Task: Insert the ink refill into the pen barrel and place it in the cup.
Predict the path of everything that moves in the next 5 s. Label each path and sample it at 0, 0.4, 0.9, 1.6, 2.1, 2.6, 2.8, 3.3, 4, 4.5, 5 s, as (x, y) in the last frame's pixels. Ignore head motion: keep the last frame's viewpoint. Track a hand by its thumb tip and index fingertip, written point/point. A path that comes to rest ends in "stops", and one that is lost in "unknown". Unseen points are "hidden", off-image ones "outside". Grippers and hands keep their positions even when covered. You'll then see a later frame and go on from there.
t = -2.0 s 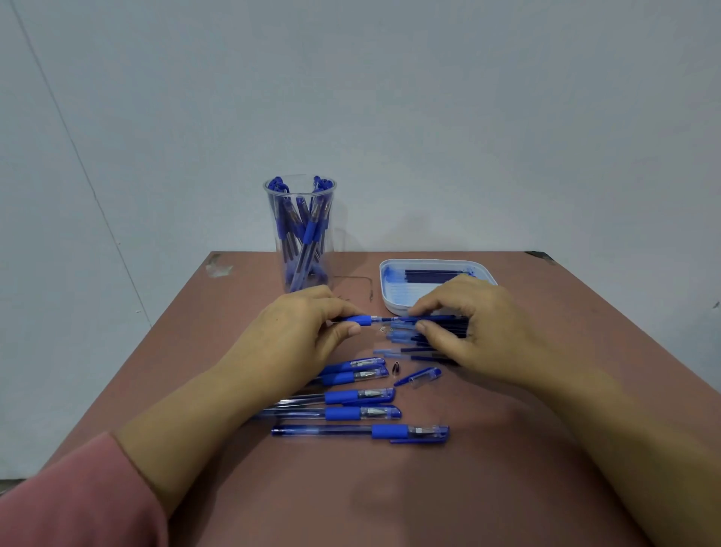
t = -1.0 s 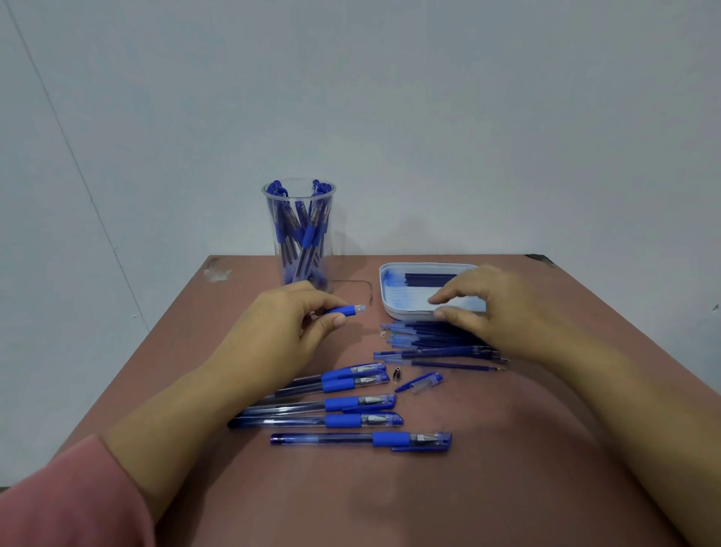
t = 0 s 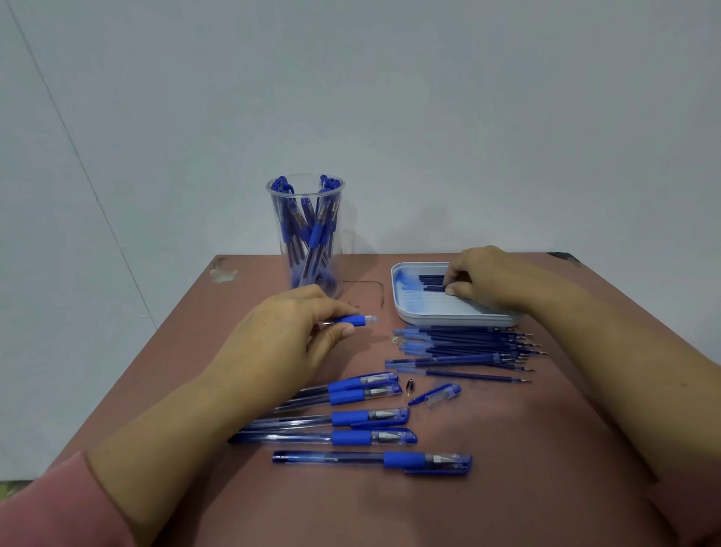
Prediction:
clear pen with blue grip: (347, 321) (345, 320) (347, 313) (345, 316) (356, 327) (358, 331) (355, 327) (355, 327) (353, 324) (363, 330) (365, 328)
blue ink refill: (444, 283) (451, 272) (447, 314) (429, 320) (411, 324) (399, 330) (392, 325) (392, 326) (389, 322) hidden hidden
silver cone pen tip: (410, 386) (410, 386) (410, 386) (410, 386) (410, 386) (410, 386) (410, 386) (410, 386) (412, 324) (399, 329) (393, 328)
left hand: (357, 324)/(364, 309) (354, 324)/(362, 308) (356, 318)/(362, 303) (354, 320)/(361, 306) (367, 331)/(373, 317) (365, 332)/(374, 318) (365, 329)/(373, 314) (364, 329)/(371, 315) (364, 326)/(370, 314) (374, 332)/(382, 320) (374, 330)/(381, 317)
right hand: (445, 286)/(445, 288) (446, 275)/(436, 273) (454, 322)/(437, 314) (437, 319)/(419, 316) (428, 329)/(426, 324) (413, 336)/(402, 328) (412, 332)/(400, 309) (411, 357)/(402, 339) (424, 327)/(421, 325) (400, 339)/(399, 329) (397, 331)/(389, 323)

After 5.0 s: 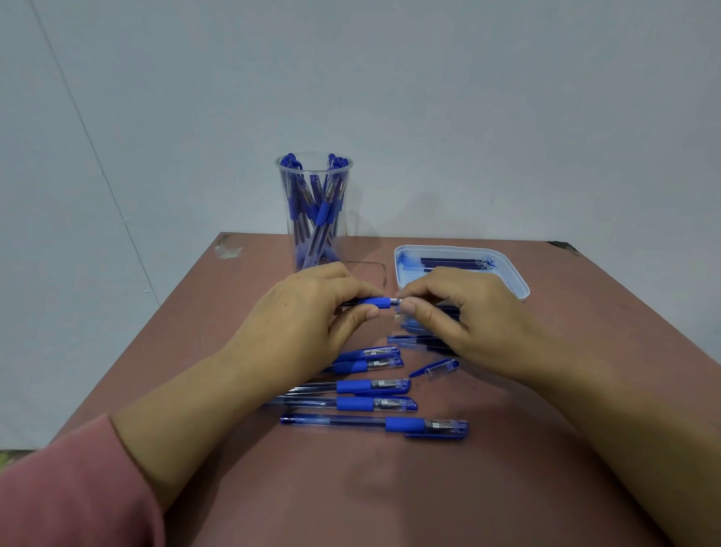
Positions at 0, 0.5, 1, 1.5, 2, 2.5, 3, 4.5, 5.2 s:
clear pen with blue grip: (371, 302) (369, 302) (370, 302) (363, 301) (359, 297) (375, 309) (382, 311) (321, 153) hidden
clear pen cap with blue clip: (436, 368) (436, 368) (436, 368) (436, 368) (448, 318) (417, 307) (415, 309) (334, 111) hidden
left hand: (381, 303)/(386, 292) (380, 302)/(387, 291) (384, 303)/(388, 291) (376, 303)/(380, 293) (368, 300)/(374, 287) (385, 312)/(390, 295) (387, 311)/(390, 297) (376, 383)/(361, 320) (379, 381)/(362, 324)
right hand: (402, 305)/(394, 298) (402, 303)/(403, 299) (401, 309)/(399, 291) (412, 323)/(403, 295) (432, 331)/(433, 326) (401, 313)/(395, 299) (398, 313)/(392, 298) (341, 126)/(343, 91) (429, 381)/(416, 360)

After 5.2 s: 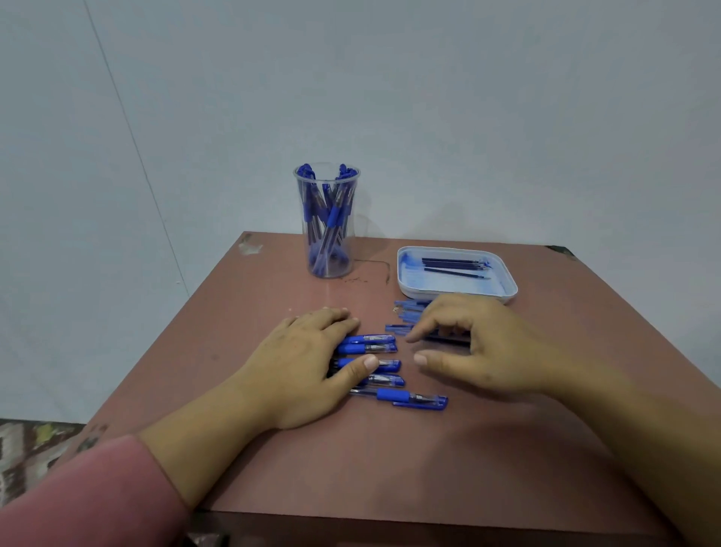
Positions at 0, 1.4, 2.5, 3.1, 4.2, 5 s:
clear pen with blue grip: (367, 392) (361, 309) (347, 302) (362, 312) stops
silver cone pen tip: hidden hidden (386, 302) (392, 312) (393, 317) (398, 314)
clear pen cap with blue clip: (426, 401) (407, 302) (423, 361) stops
left hand: (372, 356)/(363, 313) (383, 320)/(399, 295) (366, 309)/(379, 288) (375, 316)/(389, 297) (378, 321)/(394, 286) (377, 318)/(389, 294)
right hand: (413, 358)/(404, 341) (409, 305)/(407, 292) (424, 356)/(427, 350) (395, 310)/(391, 312) (394, 317)/(388, 311) (392, 321)/(390, 299)

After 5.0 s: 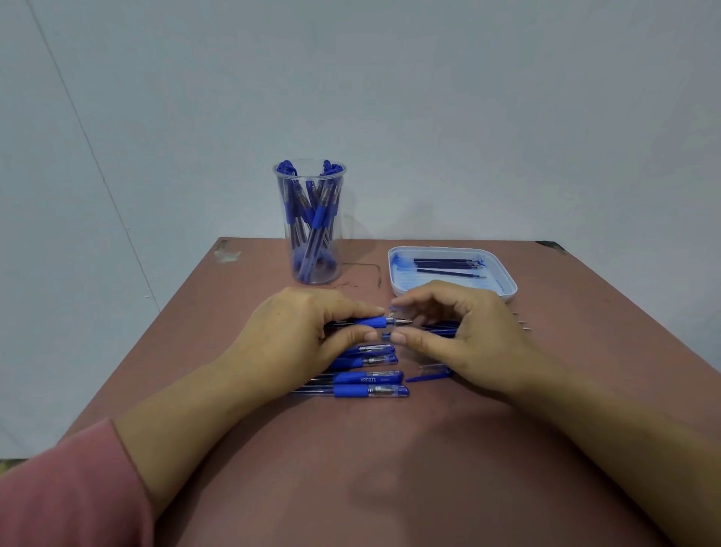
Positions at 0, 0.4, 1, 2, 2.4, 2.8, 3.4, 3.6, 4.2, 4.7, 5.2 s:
clear pen with blue grip: (356, 323) (351, 319) (346, 318) (349, 317) (349, 317) (342, 309) (340, 306) (342, 305) (338, 305) (338, 301) (337, 298)
blue ink refill: hidden hidden (389, 316) (409, 314) (433, 315) (448, 315) hidden hidden hidden hidden hidden
blue ink refill: hidden hidden hidden hidden hidden hidden hidden (441, 265) (449, 253) (437, 291) (429, 301)
silver cone pen tip: (399, 321) (408, 319) (411, 354) stops
left hand: (377, 328)/(387, 300) (368, 319)/(378, 307) (364, 325)/(373, 305) (368, 326)/(375, 301) (368, 324)/(373, 302) (360, 316)/(366, 296) (360, 312)/(362, 294) (359, 311)/(363, 291) (357, 309)/(361, 289) stops
right hand: (394, 331)/(390, 306) (405, 320)/(404, 306) (411, 338)/(401, 338) (439, 315)/(425, 312) (427, 316)/(406, 306) (437, 319)/(421, 310) (446, 268)/(433, 259) (446, 269)/(436, 261) (442, 254)/(433, 250) (447, 296)/(429, 283) (441, 310)/(423, 299)

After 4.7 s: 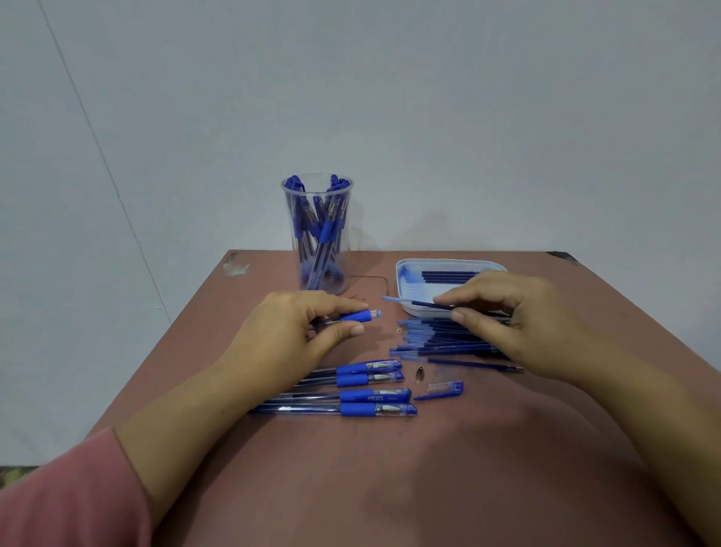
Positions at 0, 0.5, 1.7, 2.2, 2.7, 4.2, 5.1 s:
clear pen with blue grip: (345, 317) (344, 314) (353, 328) (351, 327) (351, 326) (358, 334) (376, 321)
blue ink refill: (445, 307) (437, 318) (395, 325) (395, 324) (394, 324) hidden hidden
silver cone pen tip: (419, 373) (419, 373) (419, 373) (418, 371) (413, 320) (395, 332) (400, 320)
left hand: (365, 325)/(368, 301) (360, 324)/(368, 300) (373, 336)/(380, 312) (370, 332)/(378, 310) (372, 335)/(380, 311) (381, 342)/(389, 317) (382, 320)/(385, 302)
right hand: (455, 312)/(437, 300) (449, 326)/(430, 316) (410, 332)/(394, 316) (414, 370)/(404, 360) (421, 325)/(416, 320) (398, 328)/(394, 326) (401, 323)/(400, 321)

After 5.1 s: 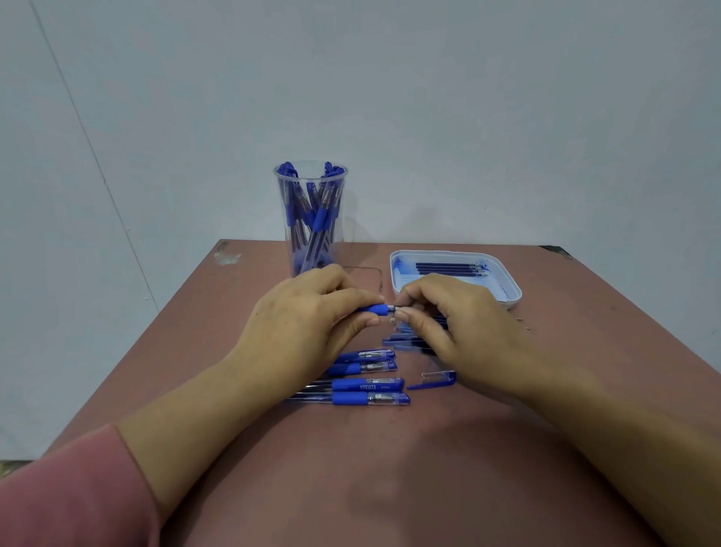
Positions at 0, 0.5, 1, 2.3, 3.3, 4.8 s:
clear pen with blue grip: (370, 309) (368, 310) (347, 308) (401, 282) (329, 158) hidden
clear pen cap with blue clip: (435, 380) (435, 380) (433, 369) (453, 270) (357, 118) hidden
left hand: (376, 308)/(379, 291) (376, 308)/(378, 295) (364, 310)/(368, 292) (381, 353)/(336, 274) (378, 370)/(352, 314) (379, 366)/(358, 310)
right hand: (395, 311)/(394, 309) (393, 312)/(393, 315) (430, 374)/(429, 364) (434, 274)/(437, 271) (353, 124)/(361, 106) (381, 340)/(381, 334)

